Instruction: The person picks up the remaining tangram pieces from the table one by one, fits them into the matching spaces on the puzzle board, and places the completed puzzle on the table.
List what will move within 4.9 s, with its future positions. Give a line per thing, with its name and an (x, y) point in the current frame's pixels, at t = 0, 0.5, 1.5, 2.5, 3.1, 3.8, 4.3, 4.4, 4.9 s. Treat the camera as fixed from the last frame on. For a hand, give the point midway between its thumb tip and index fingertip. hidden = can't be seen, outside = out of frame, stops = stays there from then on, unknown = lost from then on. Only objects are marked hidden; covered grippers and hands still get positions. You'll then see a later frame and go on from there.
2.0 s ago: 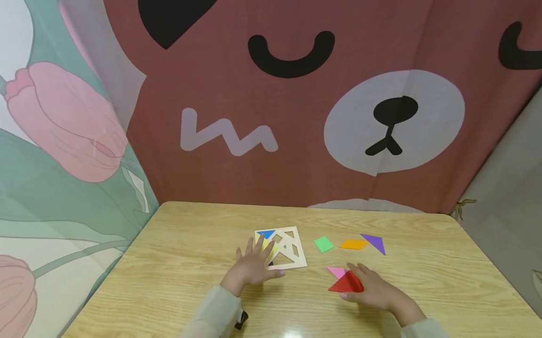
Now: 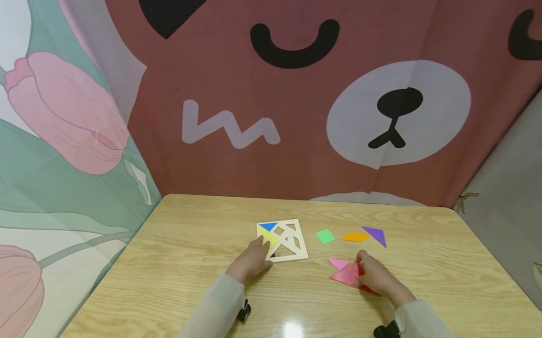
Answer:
large red triangle tangram piece: (350, 276) (349, 279) (317, 254) (292, 248) (289, 248) (287, 247) stops
right hand: (358, 274) (356, 272) (323, 246) (299, 239) (295, 239) (292, 239) stops

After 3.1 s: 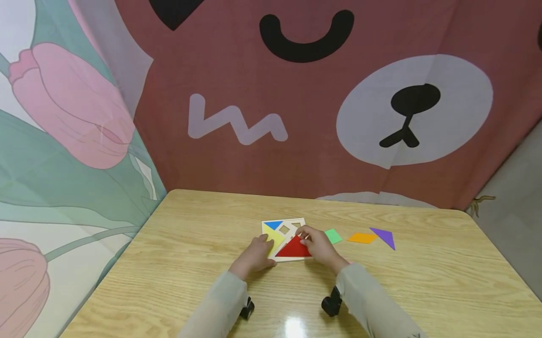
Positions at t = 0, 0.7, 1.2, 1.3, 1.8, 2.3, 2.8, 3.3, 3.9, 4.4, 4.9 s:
right hand: (301, 239) (298, 239) (297, 239) (296, 240) (294, 239) (293, 238) (291, 240) stops

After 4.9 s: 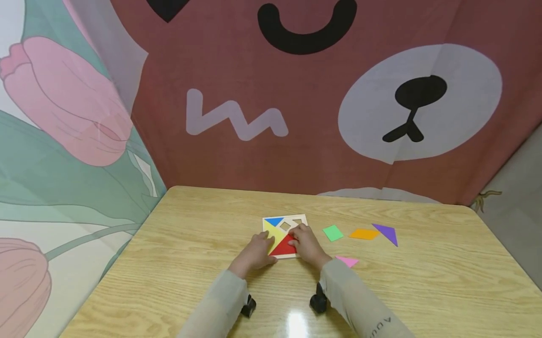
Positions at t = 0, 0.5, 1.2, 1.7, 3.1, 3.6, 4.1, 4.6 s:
right hand: (290, 240) (290, 240) (285, 259) (285, 259) (282, 260) (282, 264) (290, 270) (301, 260)

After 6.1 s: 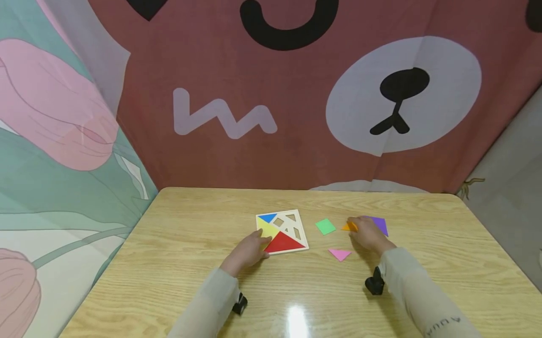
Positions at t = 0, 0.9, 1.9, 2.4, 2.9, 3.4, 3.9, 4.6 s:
orange parallelogram tangram piece: (351, 226) (348, 231) (344, 231) (327, 229) (316, 230) (308, 229) (303, 229) (299, 228)
right hand: (351, 227) (353, 232) (348, 227) (331, 225) (317, 225) (310, 225) (306, 225) (302, 224)

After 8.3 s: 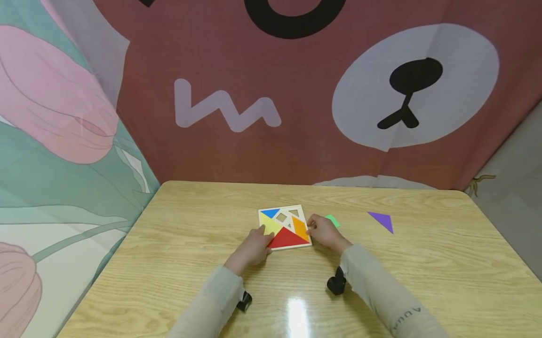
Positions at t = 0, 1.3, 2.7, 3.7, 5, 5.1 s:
green square tangram piece: (332, 221) (328, 220) (327, 220) (306, 219) (292, 219) (291, 219)
right hand: (309, 229) (333, 219) (335, 221) (313, 217) (298, 217) (297, 216)

